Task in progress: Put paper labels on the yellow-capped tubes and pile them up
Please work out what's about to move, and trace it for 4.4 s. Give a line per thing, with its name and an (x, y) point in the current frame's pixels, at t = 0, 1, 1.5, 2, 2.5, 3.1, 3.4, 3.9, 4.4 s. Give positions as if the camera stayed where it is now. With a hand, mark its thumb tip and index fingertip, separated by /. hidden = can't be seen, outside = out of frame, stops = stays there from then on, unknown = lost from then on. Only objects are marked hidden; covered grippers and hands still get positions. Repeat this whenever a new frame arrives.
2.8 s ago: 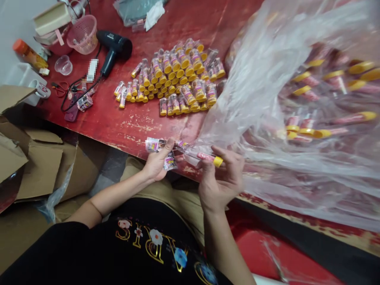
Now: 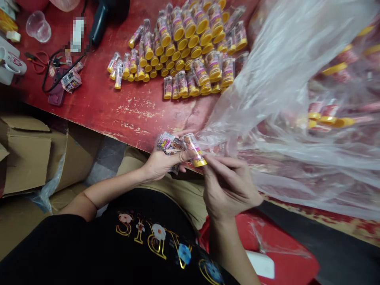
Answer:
bunch of printed labels: (168, 146) (149, 124) (166, 143) (172, 134) (179, 134) (176, 136) (177, 134) (182, 134) (176, 132)
yellow-capped clear tube: (195, 150) (200, 74) hidden hidden hidden hidden hidden hidden hidden
yellow-capped clear tube: (315, 110) (315, 110) (315, 110) (315, 110) (315, 110) (290, 136) (273, 153) (256, 157) (242, 158)
printed label sleeve: (194, 148) (199, 72) hidden hidden hidden hidden hidden hidden hidden
printed label sleeve: hidden hidden (187, 124) (209, 132) (213, 133) (209, 129) (213, 131) (217, 136) (198, 134)
left hand: (205, 156)/(194, 131) (160, 106)/(164, 101) (186, 133)/(186, 143) (200, 118)/(185, 129) (219, 128)/(195, 134) (203, 115)/(190, 131) (202, 120)/(195, 132) (218, 131)/(197, 131) (213, 119)/(190, 131)
right hand: (201, 164)/(209, 156) (195, 86)/(195, 86) (191, 113)/(191, 119) (213, 124)/(213, 127) (222, 128)/(217, 132) unknown

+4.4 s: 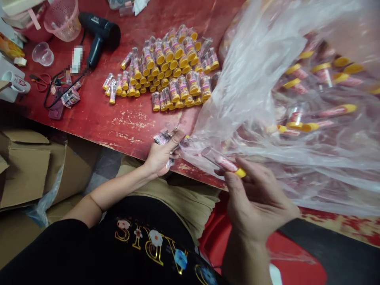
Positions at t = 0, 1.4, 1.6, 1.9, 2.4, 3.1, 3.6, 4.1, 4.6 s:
bunch of printed labels: (164, 141) (170, 153) (170, 152) (167, 150) (153, 140) (166, 145) (170, 146) (166, 145) (169, 148)
yellow-capped clear tube: (224, 162) (194, 157) (193, 157) (188, 152) (201, 86) hidden hidden hidden hidden
yellow-capped clear tube: hidden hidden hidden hidden hidden hidden hidden (312, 123) (220, 153)
printed label sleeve: (183, 142) (193, 155) (192, 154) (187, 150) (201, 86) hidden hidden hidden hidden
printed label sleeve: hidden hidden hidden hidden hidden (190, 136) (197, 145) (197, 143) (198, 148)
left hand: (193, 129)/(177, 140) (203, 159)/(186, 163) (202, 159)/(186, 162) (200, 153)/(182, 158) (162, 121)/(167, 129) (194, 139)/(182, 144) (200, 143)/(186, 148) (186, 139)/(183, 148) (194, 151)/(191, 147)
right hand: (223, 174)/(239, 160) (198, 168)/(203, 160) (197, 166)/(205, 162) (194, 162)/(198, 159) (194, 98)/(191, 95) (192, 152)/(188, 146) (201, 140)/(202, 144) (289, 124)/(311, 120) (202, 149)/(205, 154)

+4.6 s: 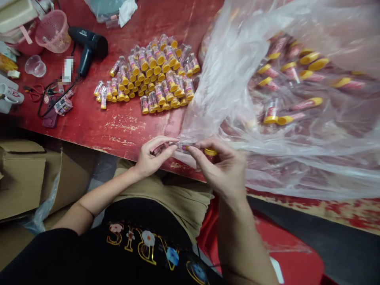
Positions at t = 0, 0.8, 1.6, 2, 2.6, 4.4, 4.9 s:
yellow-capped clear tube: (203, 150) (208, 157) (212, 158) (202, 161) (183, 153) hidden hidden
printed label sleeve: (183, 147) (177, 150) (178, 151) (176, 149) (180, 151) hidden hidden
printed label sleeve: hidden hidden hidden hidden hidden (155, 148) (174, 149)
left hand: (179, 150)/(178, 147) (168, 146)/(170, 152) (170, 146)/(172, 154) (173, 147)/(175, 150) (187, 157)/(179, 146) (156, 131)/(162, 125) (164, 132)/(164, 135)
right hand: (187, 147)/(191, 152) (213, 156)/(223, 151) (215, 156)/(221, 150) (198, 163)/(213, 159) (189, 163)/(192, 155) unknown

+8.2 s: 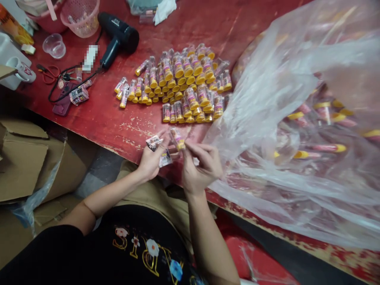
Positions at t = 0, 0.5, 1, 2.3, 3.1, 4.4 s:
bunch of printed labels: (159, 149) (145, 141) (163, 146) (169, 160) (167, 156) (163, 155)
yellow-capped clear tube: (328, 148) (336, 127) (282, 146) (222, 176) (208, 179) (204, 175)
printed label sleeve: hidden hidden hidden (193, 156) (181, 148) (180, 157)
left hand: (174, 136)/(168, 130) (159, 135)/(153, 133) (184, 141)/(171, 140) (194, 147)/(183, 152) (192, 147)/(182, 149) (187, 142)/(174, 150)
right hand: (188, 145)/(187, 139) (303, 123)/(315, 124) (253, 138)/(258, 142) (216, 182)/(238, 173) (209, 185)/(216, 179) (213, 179)/(213, 172)

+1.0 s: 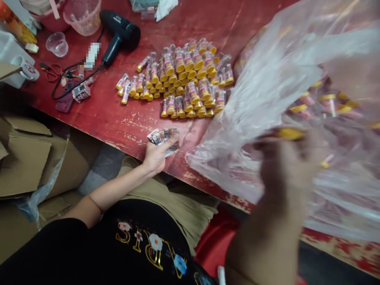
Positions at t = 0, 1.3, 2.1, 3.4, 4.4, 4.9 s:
bunch of printed labels: (163, 139) (170, 153) (167, 149) (164, 148) (175, 152) (174, 147)
yellow-capped clear tube: (280, 135) (223, 165) (210, 170) (205, 166) (217, 166) (231, 179)
printed label sleeve: hidden (193, 148) (181, 141) (181, 150) (196, 153) (195, 151)
left hand: (184, 134)/(172, 134) (194, 139)/(183, 145) (192, 138)/(182, 142) (187, 135)/(174, 143) (204, 150)/(188, 149) (200, 134)/(184, 142)
right hand: (253, 130)/(258, 133) (216, 172)/(237, 162) (209, 176)/(216, 171) (213, 170)/(213, 164) (191, 160)/(193, 155) (229, 178)/(220, 166)

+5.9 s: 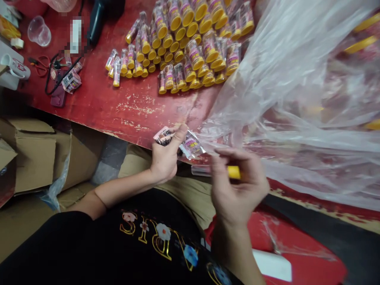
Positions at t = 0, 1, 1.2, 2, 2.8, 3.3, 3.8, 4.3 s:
bunch of printed labels: (166, 137) (169, 143) (170, 144) (173, 148) (176, 149) (171, 148) (171, 146) (158, 135)
yellow-capped clear tube: (216, 171) (218, 165) (216, 168) (207, 159) (203, 148) (192, 143) (189, 138) (175, 111)
printed label sleeve: (192, 145) (194, 149) (194, 152) (190, 139) (202, 145) (191, 140) (188, 137) (174, 110)
left hand: (189, 123)/(181, 133) (194, 127)/(184, 139) (196, 132)/(185, 144) (206, 145)/(191, 134) (211, 159)/(194, 130) (200, 152)/(192, 143) (198, 146)/(186, 117) (167, 121)/(161, 113)
right hand: (217, 157)/(214, 156) (246, 165)/(233, 167) (235, 164)/(227, 166) (202, 167)/(225, 159) (205, 160)/(216, 151) (197, 151)/(202, 149) (197, 149)/(203, 142) (183, 117)/(183, 110)

